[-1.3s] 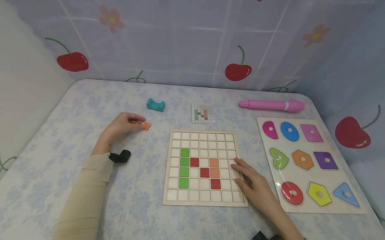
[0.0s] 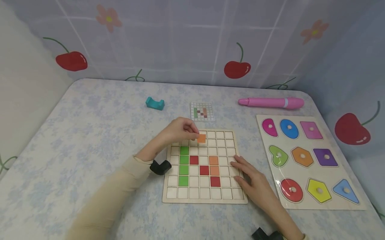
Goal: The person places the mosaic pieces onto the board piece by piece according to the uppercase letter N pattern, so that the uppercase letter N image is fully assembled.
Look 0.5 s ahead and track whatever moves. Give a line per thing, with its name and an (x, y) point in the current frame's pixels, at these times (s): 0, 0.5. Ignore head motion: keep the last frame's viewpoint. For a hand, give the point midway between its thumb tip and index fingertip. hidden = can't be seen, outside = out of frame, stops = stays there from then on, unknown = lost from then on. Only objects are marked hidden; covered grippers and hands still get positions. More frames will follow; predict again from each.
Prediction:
orange square mosaic tile: (202, 138) (212, 148)
left hand: (199, 136) (211, 146)

